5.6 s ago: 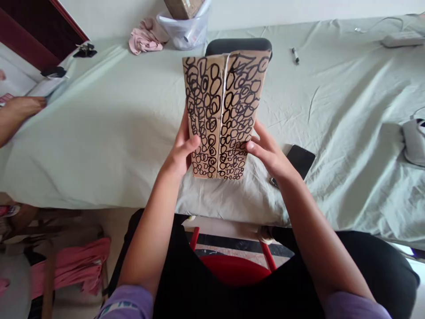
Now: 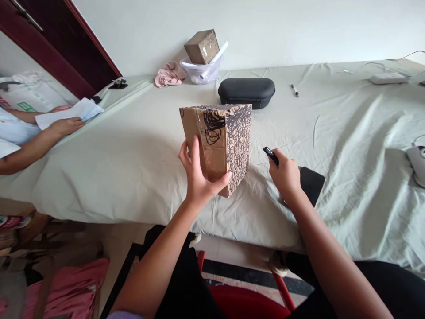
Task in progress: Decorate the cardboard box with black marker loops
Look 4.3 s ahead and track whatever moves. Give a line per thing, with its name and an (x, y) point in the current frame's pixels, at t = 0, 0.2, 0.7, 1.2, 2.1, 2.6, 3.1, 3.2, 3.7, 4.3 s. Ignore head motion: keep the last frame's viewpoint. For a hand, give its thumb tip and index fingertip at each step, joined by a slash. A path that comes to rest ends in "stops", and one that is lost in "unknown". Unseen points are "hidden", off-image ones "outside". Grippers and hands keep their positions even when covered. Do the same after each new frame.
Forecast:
cardboard box with black loops: (218, 146) (219, 147) (215, 148) (225, 153) (230, 161) (230, 161) (227, 162) (228, 162) (224, 150) (219, 148)
thick black marker: (276, 160) (273, 164) (277, 158) (321, 186) (294, 206) (292, 205) (301, 208) (297, 201) (323, 175) (268, 178)
black marker cap: (268, 152) (264, 157) (254, 163) stops
left hand: (234, 176)/(197, 137) (233, 175)/(198, 137) (233, 174)/(198, 137) (245, 187)/(214, 146) (248, 191)/(218, 152) (249, 193)/(219, 151) (248, 191)/(217, 150) (247, 191)/(217, 150) (242, 189)/(212, 153) (222, 181)/(200, 161)
right hand: (269, 160)/(267, 157) (264, 162)/(267, 161) (272, 161)/(268, 149) (295, 164)/(273, 160) (259, 184)/(260, 179) (258, 182)/(261, 176) (261, 182)/(263, 184) (262, 178)/(263, 179) (288, 159)/(289, 149) (265, 182)/(263, 173)

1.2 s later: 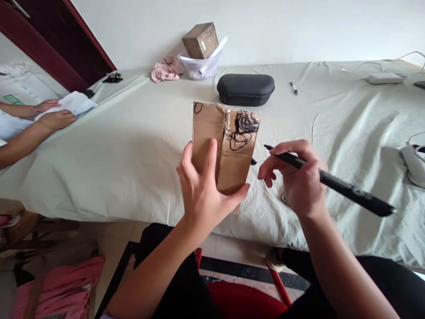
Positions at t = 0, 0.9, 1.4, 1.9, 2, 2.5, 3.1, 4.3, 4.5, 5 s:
cardboard box with black loops: (224, 149) (230, 157) (230, 157) (227, 158) (227, 158) (223, 146) (219, 144) (218, 145) (222, 146) (229, 148)
thick black marker: (329, 181) (299, 203) (297, 201) (307, 204) (301, 197) (330, 170) (267, 175) (278, 153) (283, 160) (267, 160)
black marker cap: (254, 161) (254, 161) (254, 161) (254, 161) (254, 161) (254, 161) (254, 161) (282, 137) (288, 147) (265, 142)
left hand: (244, 184)/(214, 141) (248, 188)/(218, 147) (249, 190)/(218, 147) (247, 188)/(216, 146) (247, 188)/(216, 145) (241, 186)/(212, 149) (221, 178)/(199, 157) (224, 178)/(202, 158) (228, 180)/(206, 159) (236, 186)/(217, 164)
right hand: (299, 160)/(275, 156) (260, 180)/(262, 175) (259, 179)/(262, 172) (262, 178)/(264, 180) (263, 174)/(265, 175) (290, 155)/(291, 145) (264, 179)/(262, 171) (284, 133)/(273, 146) (290, 136)/(281, 149) (266, 139)/(264, 144)

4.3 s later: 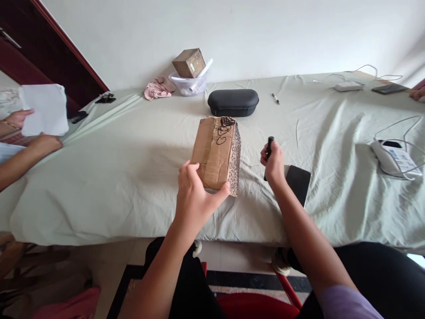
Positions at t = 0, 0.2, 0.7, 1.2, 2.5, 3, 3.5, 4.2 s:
cardboard box with black loops: (216, 155) (219, 155) (226, 157) (225, 158) (223, 151) (223, 155) (223, 160) (223, 160)
thick black marker: (268, 158) (273, 163) (260, 164) (249, 175) stops
black marker cap: (270, 143) (276, 151) (256, 149) hidden hidden hidden hidden hidden
black smartphone: (297, 186) (297, 186) (297, 186) (293, 188) (282, 198) (264, 202) (279, 172) (273, 177)
left hand: (224, 184)/(202, 168) (227, 186)/(206, 168) (235, 190)/(216, 172) (245, 195)/(217, 178) (248, 198)/(219, 185) unknown
right hand: (272, 139)/(264, 151) (277, 142)/(271, 153) (257, 145)/(256, 150) (280, 176)/(304, 165) (293, 165)/(251, 178) (281, 174)/(252, 195) (281, 160)/(275, 166) (274, 168)/(273, 166)

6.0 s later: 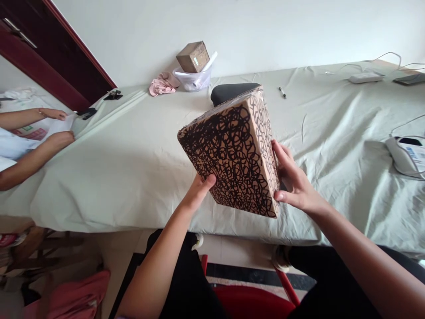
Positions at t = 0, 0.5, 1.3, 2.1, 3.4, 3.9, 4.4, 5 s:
cardboard box with black loops: (234, 152) (236, 149) (242, 160) (252, 150) (239, 159) (240, 162) (238, 164) (252, 164)
right hand: (273, 197)/(271, 140) (256, 203)/(272, 143) (266, 183)/(253, 161) (261, 179)/(264, 158) unknown

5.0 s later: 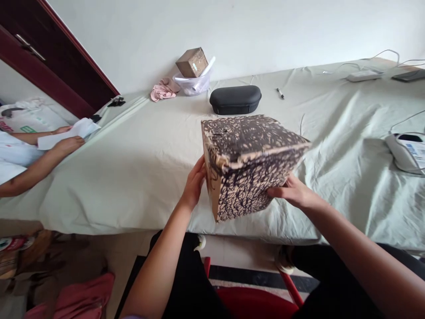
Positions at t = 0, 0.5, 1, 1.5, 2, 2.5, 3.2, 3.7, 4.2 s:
cardboard box with black loops: (249, 164) (254, 165) (234, 160) (227, 165) (223, 170) (224, 182) (209, 177) stops
thick black marker: hidden hidden hidden hidden hidden hidden (251, 169) (261, 180) (265, 183)
black marker cap: hidden hidden hidden hidden hidden hidden (241, 162) (261, 162) (254, 164)
right hand: (263, 191)/(253, 168) (257, 198)/(251, 194) (249, 197)/(257, 145) (244, 200)/(260, 144) (243, 202)/(257, 147) (250, 185)/(252, 151) (258, 171)/(253, 167) (257, 162)/(253, 162) (251, 167)/(250, 170)

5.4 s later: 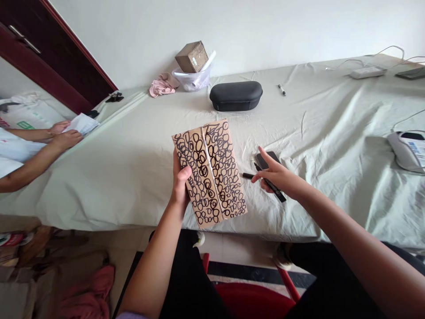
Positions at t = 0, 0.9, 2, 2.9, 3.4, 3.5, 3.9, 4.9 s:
cardboard box with black loops: (210, 174) (214, 173) hidden (224, 179) (211, 171) stops
thick black marker: (270, 183) (287, 159) (287, 211) (279, 205) (294, 169) (284, 189) (268, 184) (255, 177)
right hand: (256, 174)/(254, 156) (265, 154)/(251, 154) (247, 191)/(241, 190) (242, 185)/(243, 183) (281, 155)/(280, 152) (268, 185)/(268, 175) (273, 187)/(268, 186) (258, 180)/(247, 174)

